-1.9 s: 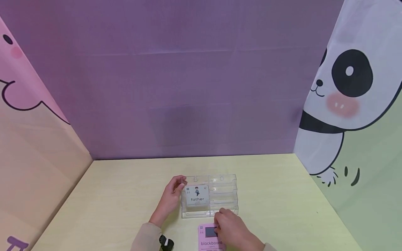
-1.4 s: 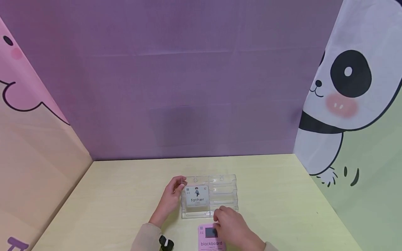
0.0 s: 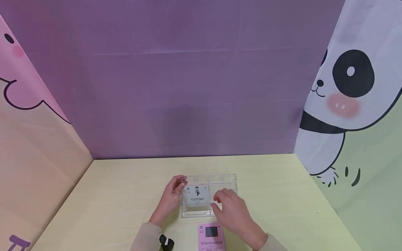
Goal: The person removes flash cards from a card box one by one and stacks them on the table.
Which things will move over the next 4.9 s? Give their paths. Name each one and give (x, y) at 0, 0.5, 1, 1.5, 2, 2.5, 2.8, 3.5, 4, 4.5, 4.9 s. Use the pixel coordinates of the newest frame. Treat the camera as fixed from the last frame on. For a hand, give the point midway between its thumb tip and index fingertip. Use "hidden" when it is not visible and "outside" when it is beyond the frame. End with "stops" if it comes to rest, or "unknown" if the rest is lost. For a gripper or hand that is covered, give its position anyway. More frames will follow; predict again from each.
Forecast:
right hand: (209, 201) (207, 195) (205, 190) (203, 188) (202, 186) (200, 184) (199, 183) (195, 184) stops

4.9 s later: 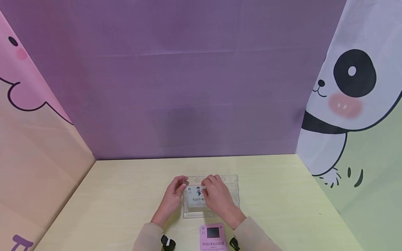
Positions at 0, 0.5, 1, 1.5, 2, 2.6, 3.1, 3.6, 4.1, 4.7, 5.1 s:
white "father" flash card: (199, 196) (199, 193) (199, 191) (199, 188) (200, 187) (202, 189) (204, 189) (206, 190) stops
right hand: (196, 186) (197, 185) (197, 182) (198, 181) (199, 180) (201, 180) (203, 180) (204, 181) (206, 182) stops

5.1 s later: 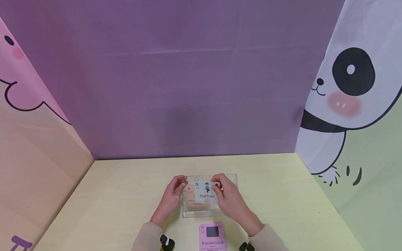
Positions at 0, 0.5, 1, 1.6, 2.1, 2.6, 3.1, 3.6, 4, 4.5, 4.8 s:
white "father" flash card: (207, 192) (207, 193) (208, 194) (209, 197) (209, 201) (210, 205) (210, 210) (212, 212) (213, 214) (213, 218) (213, 220)
right hand: (206, 183) (207, 185) (208, 184) (209, 186) (209, 190) (210, 194) (210, 197) (211, 200) (212, 202) (212, 205) (212, 207)

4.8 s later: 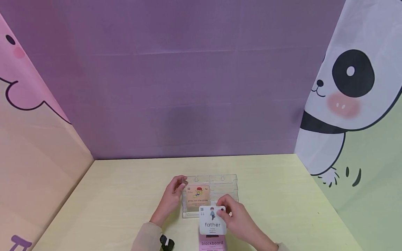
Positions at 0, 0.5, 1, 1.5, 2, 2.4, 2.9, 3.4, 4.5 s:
white "father" flash card: (213, 220) (213, 222) (213, 225) (212, 228) (211, 231) (211, 234) (212, 236) stops
right hand: (211, 207) (211, 209) (211, 211) (210, 214) (209, 217) (208, 219) (208, 222) (207, 223) (208, 225)

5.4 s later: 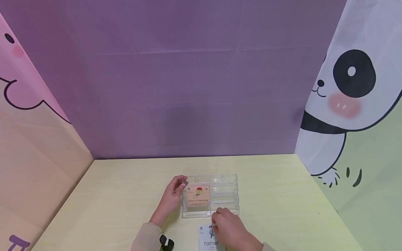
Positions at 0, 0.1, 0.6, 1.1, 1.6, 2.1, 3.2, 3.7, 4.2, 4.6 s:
right hand: (206, 224) (206, 222) (206, 215) (206, 207) (206, 197) (205, 192) (201, 186) (200, 186) stops

